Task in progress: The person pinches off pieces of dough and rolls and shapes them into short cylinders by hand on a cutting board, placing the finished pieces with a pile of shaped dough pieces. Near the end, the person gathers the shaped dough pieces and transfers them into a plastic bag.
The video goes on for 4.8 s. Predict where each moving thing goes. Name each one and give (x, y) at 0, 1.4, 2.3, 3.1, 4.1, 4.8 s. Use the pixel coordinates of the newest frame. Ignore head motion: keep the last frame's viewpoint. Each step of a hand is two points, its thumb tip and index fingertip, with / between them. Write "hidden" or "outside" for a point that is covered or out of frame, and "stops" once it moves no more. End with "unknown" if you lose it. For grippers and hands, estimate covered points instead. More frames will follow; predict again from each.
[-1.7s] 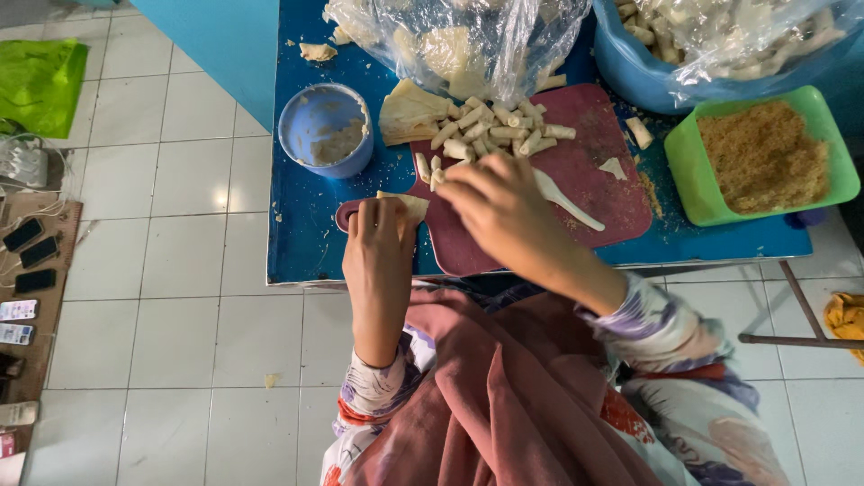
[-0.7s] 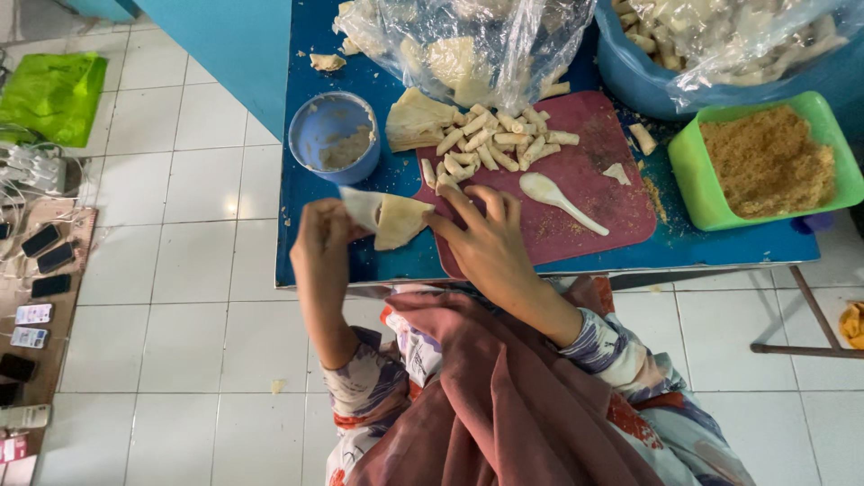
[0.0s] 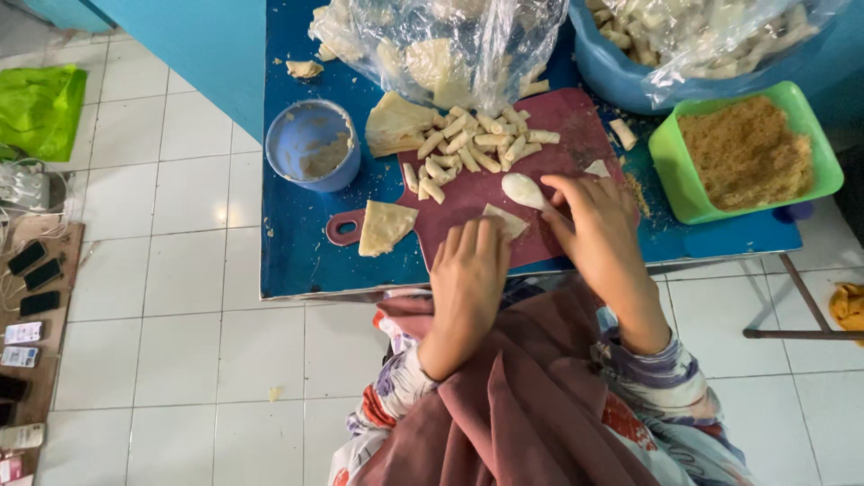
white plastic spoon: (539, 203) (546, 186) (536, 199) (527, 201) stops
triangular dough wrapper: (505, 223) (498, 228) (498, 228) (499, 228) (487, 232) (480, 232)
left hand: (504, 237)/(497, 228) (480, 244)/(466, 237) (481, 247)/(474, 228) (476, 244)/(475, 237) (462, 240)/(456, 229) (472, 244)/(458, 225)
right hand: (546, 217)/(544, 181) (561, 216)/(541, 198) (563, 228)/(545, 214) (744, 144)/(757, 146) (661, 156)/(668, 155) (496, 242)/(485, 226)

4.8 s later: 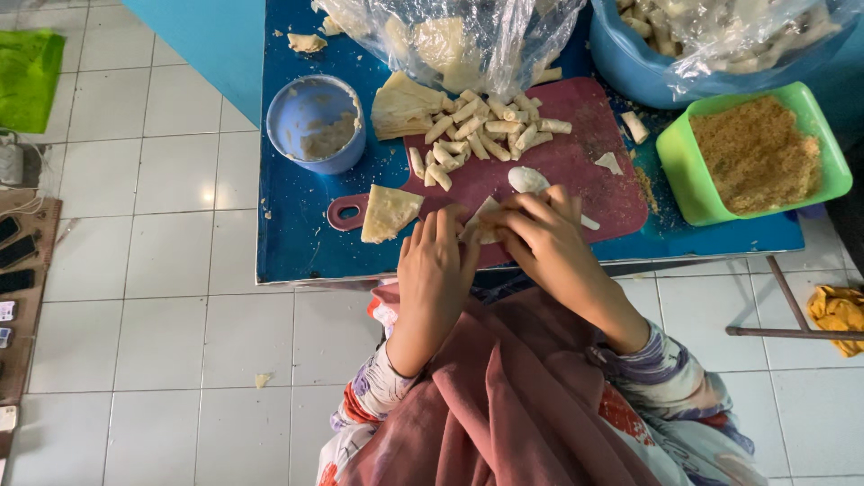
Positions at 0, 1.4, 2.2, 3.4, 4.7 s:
triangular dough wrapper: (483, 221) (494, 220) (490, 214) (489, 214) (486, 200)
left hand: (474, 233)/(461, 213) (483, 231)/(472, 222) (491, 232)/(478, 225) (476, 222)/(476, 213) (469, 222)/(473, 182)
right hand: (499, 233)/(488, 216) (510, 229)/(517, 218) (503, 235)/(496, 221) (501, 237)/(491, 213) (504, 207)/(498, 189)

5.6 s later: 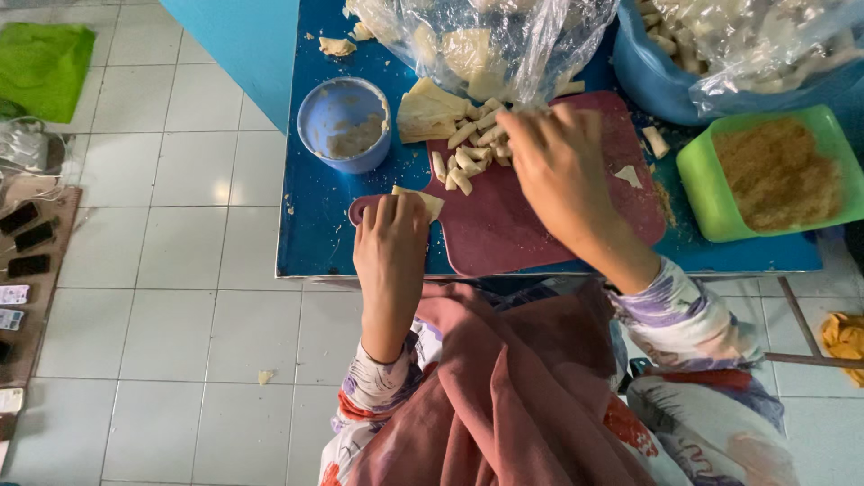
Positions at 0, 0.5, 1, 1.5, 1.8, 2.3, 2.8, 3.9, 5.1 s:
white plastic spoon: (554, 196) (554, 196) (554, 196) (561, 201) (556, 203) (530, 204) (602, 166) (596, 197) (596, 197)
green tub of brown filling: (772, 171) (772, 171) (772, 171) (772, 171) (772, 171) (772, 171) (772, 171) (738, 188) (753, 185)
triangular dough wrapper: (419, 203) (414, 209) (365, 199) (484, 200) (511, 218) (510, 224) (512, 224) (510, 229) (500, 230)
left hand: (422, 214)/(415, 205) (408, 205)/(401, 200) (344, 194)/(331, 186) (486, 218)/(478, 196) (502, 252)/(504, 233) (495, 257)/(500, 233) (499, 259)/(502, 237) (492, 239)/(475, 233) (484, 237)/(472, 219)
right hand: (510, 145)/(504, 120) (456, 230)/(432, 207) (453, 235)/(430, 217) (561, 208)/(570, 185) (559, 221)/(562, 202) (544, 222)/(525, 198) (611, 188)/(602, 181) (723, 179)/(728, 174) (510, 239)/(511, 223)

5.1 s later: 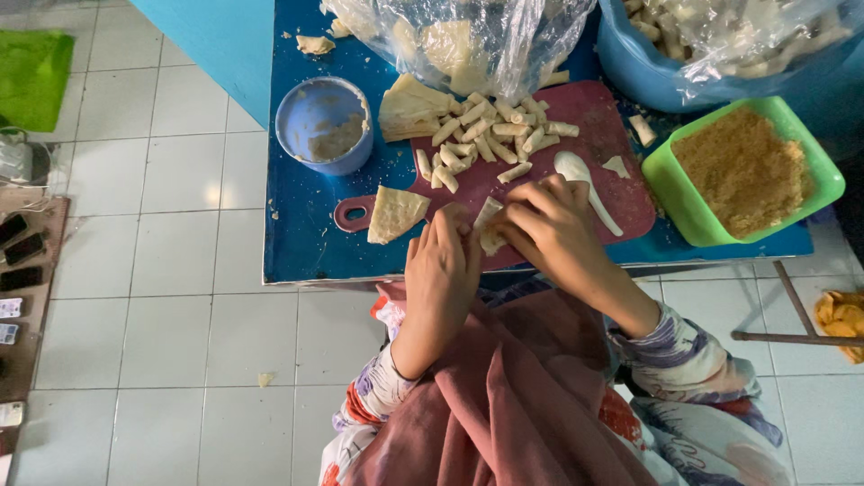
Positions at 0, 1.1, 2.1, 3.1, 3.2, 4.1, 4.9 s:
triangular dough wrapper: (490, 225) (495, 222) (493, 211) (490, 206) (491, 205) (480, 195) hidden
left hand: (475, 233)/(462, 216) (498, 247)/(485, 229) (487, 233)/(481, 230) (480, 229)/(483, 199) (487, 230)/(483, 207) (464, 228)/(467, 178) (462, 177)/(437, 136)
right hand: (501, 234)/(502, 218) (514, 239)/(503, 225) (507, 244)/(500, 223) (504, 233)/(499, 212) (504, 231)/(498, 209) (497, 214)/(490, 185) (528, 176)/(543, 94)

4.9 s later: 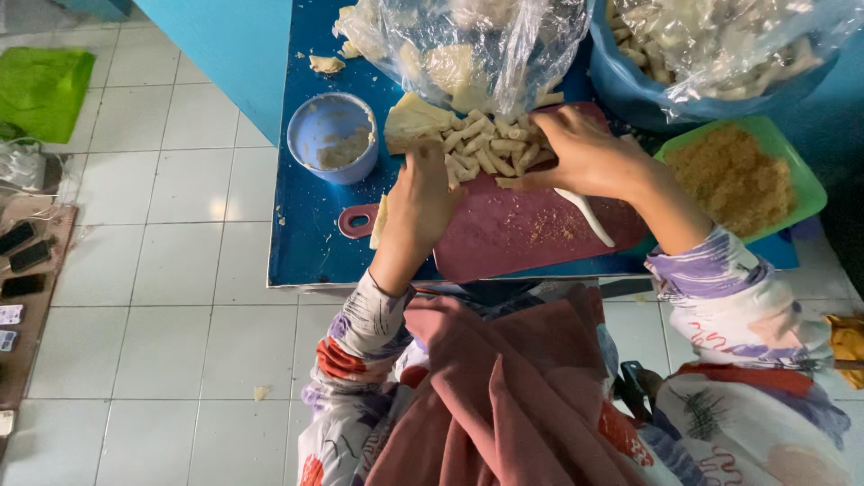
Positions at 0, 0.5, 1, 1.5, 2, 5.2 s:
pile of small dough rolls: (489, 146) (491, 142) (497, 128) (497, 125) (511, 112) hidden
left hand: (461, 191)/(438, 151) (475, 187)/(447, 109) (493, 182)/(494, 100) (507, 162)/(512, 126) (535, 152)/(530, 96) unknown
right hand: (525, 192)/(540, 115) (511, 197)/(513, 104) (502, 189)/(496, 85) (497, 179)/(487, 93) (508, 151)/(504, 105) outside

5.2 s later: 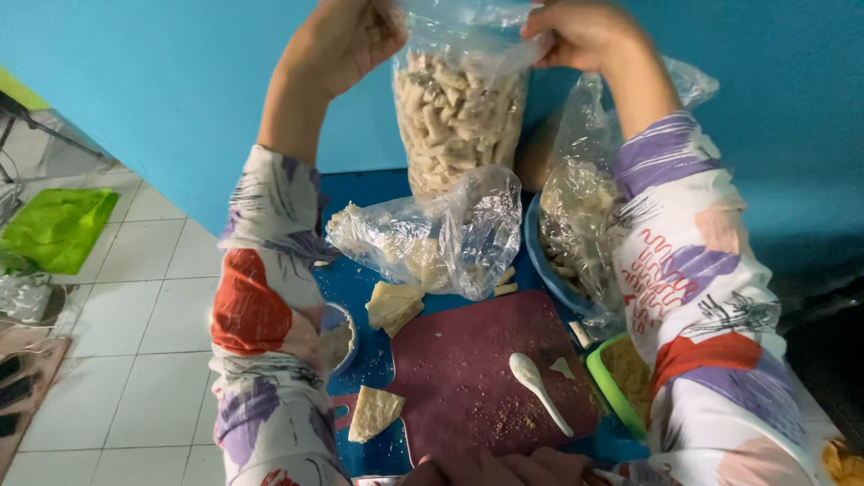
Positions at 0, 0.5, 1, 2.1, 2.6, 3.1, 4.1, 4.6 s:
crumpled clear bag of wrappers: (435, 235) (435, 235) (435, 235) (386, 174) (383, 183) (373, 198) stops
tall clear bag of dough rolls: (460, 105) (465, 110) (460, 150) stops
pair of dough rolls: (505, 283) (505, 283) (505, 283) (478, 256) hidden hidden hidden hidden
single short dough roll: (581, 333) (581, 333) (581, 333) (581, 333) (581, 333) (581, 333) (539, 267) hidden

